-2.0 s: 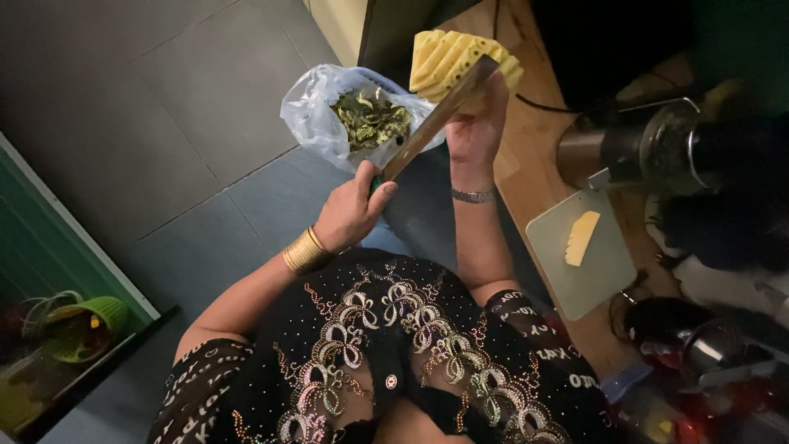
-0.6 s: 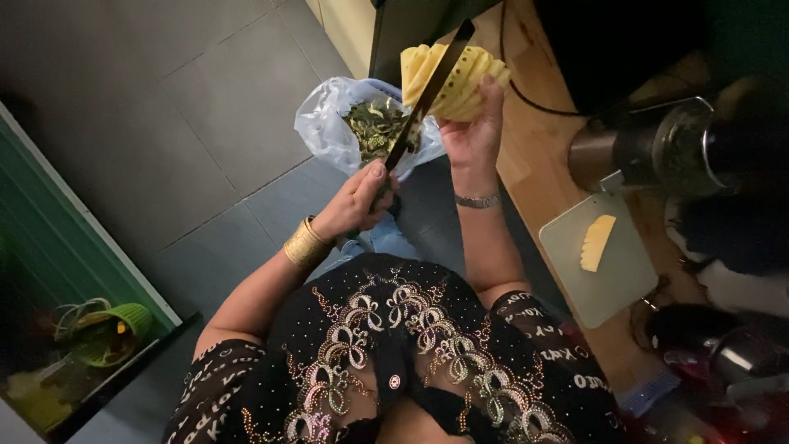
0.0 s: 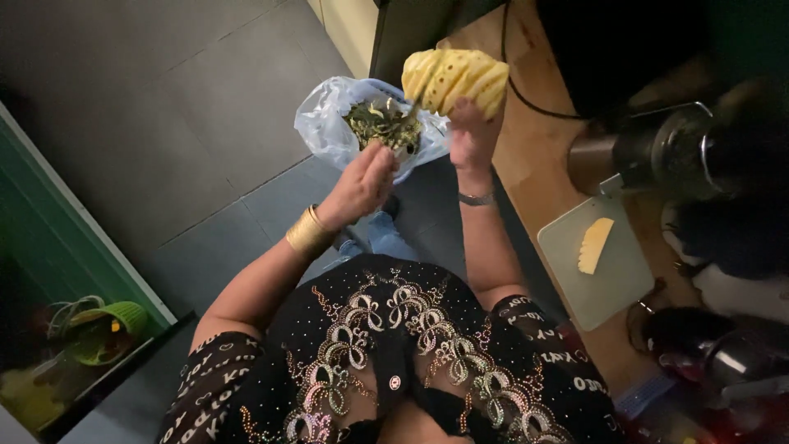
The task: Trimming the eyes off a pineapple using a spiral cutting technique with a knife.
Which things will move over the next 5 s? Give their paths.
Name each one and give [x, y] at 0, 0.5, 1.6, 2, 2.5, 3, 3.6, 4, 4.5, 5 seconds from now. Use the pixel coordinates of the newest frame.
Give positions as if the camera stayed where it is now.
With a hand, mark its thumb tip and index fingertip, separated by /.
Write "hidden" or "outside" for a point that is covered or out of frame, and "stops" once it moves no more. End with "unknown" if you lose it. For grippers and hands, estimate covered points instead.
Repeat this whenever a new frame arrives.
peeled yellow pineapple piece: [455, 83] [465, 81] [461, 89] [469, 84] [446, 93] [482, 111] [485, 112] [457, 123] [482, 113] [476, 119]
long knife with green handle: [409, 117] [431, 123] [421, 105] [422, 126] [409, 108] [435, 146] [437, 153] [425, 122] [426, 135] [426, 137]
left hand: [387, 148]/[395, 164] [394, 178]/[390, 188] [388, 153]/[402, 187] [386, 162]/[395, 207] [382, 139]/[401, 179] [392, 187]/[394, 202] [391, 198]/[397, 213] [388, 162]/[402, 195] [377, 163]/[402, 215] [377, 167]/[400, 217]
right hand: [445, 93]/[494, 63] [473, 95]/[504, 63] [471, 103]/[496, 70] [487, 95]/[501, 62] [443, 114]/[472, 90] [475, 130]/[519, 90] [464, 146]/[529, 96] [452, 154]/[504, 107] [471, 151]/[546, 93] [468, 162]/[537, 100]

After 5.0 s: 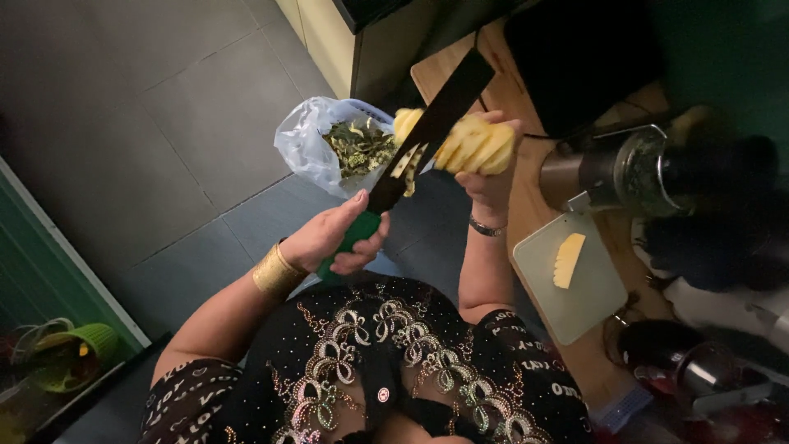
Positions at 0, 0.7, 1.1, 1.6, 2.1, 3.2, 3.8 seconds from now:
peeled yellow pineapple piece: [456, 142] [454, 135] [455, 133] [449, 142] [450, 144] [465, 156] [489, 173]
long knife with green handle: [411, 158] [418, 168] [415, 172] [408, 153] [406, 165] [393, 146] [436, 191]
left hand: [364, 186]/[386, 234] [374, 206]/[378, 224] [373, 208]/[377, 224] [364, 192]/[375, 232] [359, 193]/[377, 239] [351, 176]/[371, 223] [384, 228]/[385, 248]
right hand: [449, 182]/[512, 126] [440, 165]/[488, 136] [442, 164]/[492, 137] [436, 171]/[478, 140] [435, 174]/[484, 144] [450, 180]/[514, 130] [464, 194]/[517, 155]

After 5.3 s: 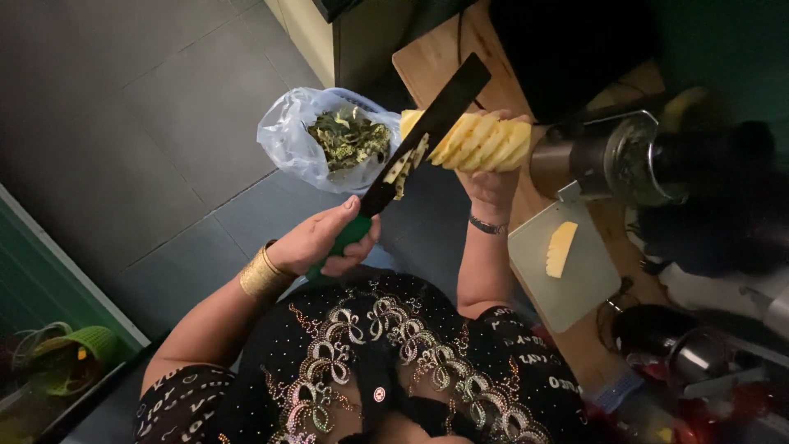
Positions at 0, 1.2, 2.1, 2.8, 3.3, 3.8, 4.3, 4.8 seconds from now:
peeled yellow pineapple piece: [469, 141] [449, 107] [450, 112] [451, 110] [431, 158] [369, 145] [387, 146] [421, 142]
long knife with green handle: [404, 160] [412, 166] [407, 154] [383, 139] [348, 154] [327, 169] [324, 152] [318, 160]
left hand: [355, 195]/[373, 241] [377, 207]/[375, 211] [364, 197]/[381, 218] [353, 181]/[362, 214] [336, 164]/[344, 200] [318, 167]/[333, 196] [310, 162]/[332, 188] [320, 203]/[321, 209]
right hand: [458, 170]/[508, 112] [456, 128]/[499, 95] [447, 139]/[492, 92] [464, 105]/[480, 88] [467, 147]/[436, 133] [399, 139]/[374, 125] [417, 137]/[390, 125] [451, 130]/[424, 122]

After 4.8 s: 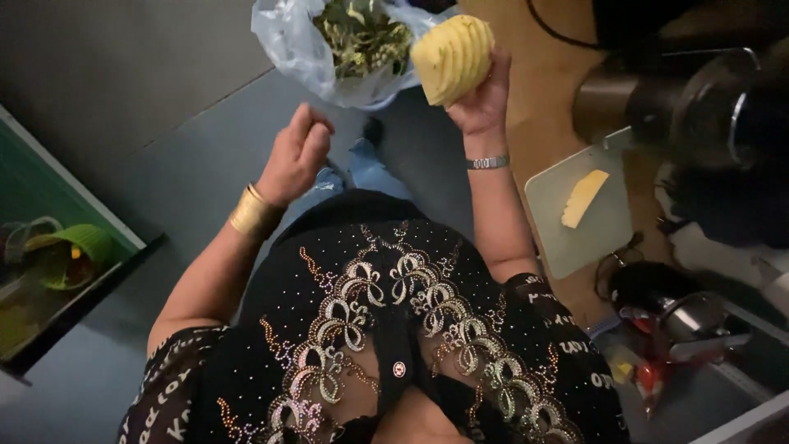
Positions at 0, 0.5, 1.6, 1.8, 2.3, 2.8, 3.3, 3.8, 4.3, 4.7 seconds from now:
peeled yellow pineapple piece: [454, 58] [466, 49] [465, 56] [461, 54] [477, 47] [504, 37] [498, 47] [500, 32] [506, 29] [521, 12]
long knife with green handle: [325, 72] [392, 95] [429, 69] [409, 8] [443, 39] [407, 96] [403, 71] [429, 68] [422, 54] [421, 88]
left hand: [325, 128]/[326, 134] [363, 141]/[336, 133] [395, 119]/[366, 106] [399, 80]/[371, 65] [407, 102]/[377, 84] [370, 137]/[343, 125] [376, 115]/[348, 104] [394, 114]/[366, 100] [386, 110]/[360, 92] [379, 135]/[355, 115]
right hand: [494, 47]/[461, 30] [507, 40]/[481, 24] [512, 33]/[498, 29] [513, 27]/[494, 25] [523, 31]/[508, 29] [545, 34]/[535, 20] [528, 45]/[534, 27] [532, 32]/[538, 24] [539, 29]/[552, 21] [561, 19]/outside

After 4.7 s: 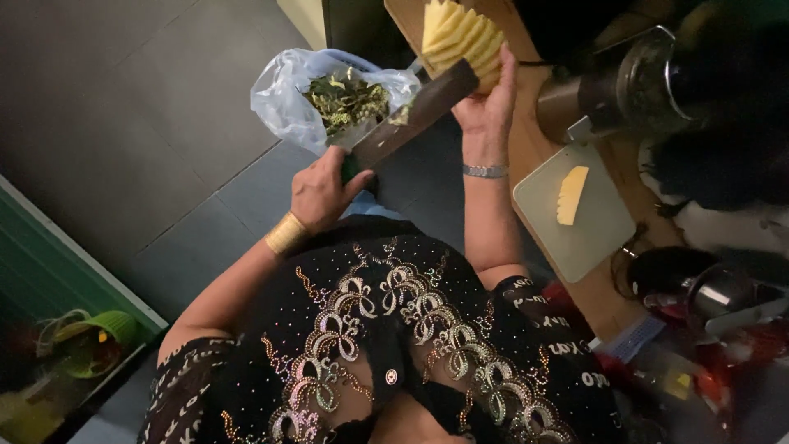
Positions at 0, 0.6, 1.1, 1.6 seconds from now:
peeled yellow pineapple piece: [462, 46] [560, 133] [601, 152] [610, 217]
long knife with green handle: [398, 127] [245, 122] [286, 115] [325, 126]
left hand: [368, 173]/[344, 160] [261, 183]/[249, 185] [286, 175]/[270, 173] [316, 175]/[280, 135]
right hand: [503, 49]/[487, 38] [594, 135]/[584, 125] [615, 153]/[630, 140] [433, 154]/[445, 115]

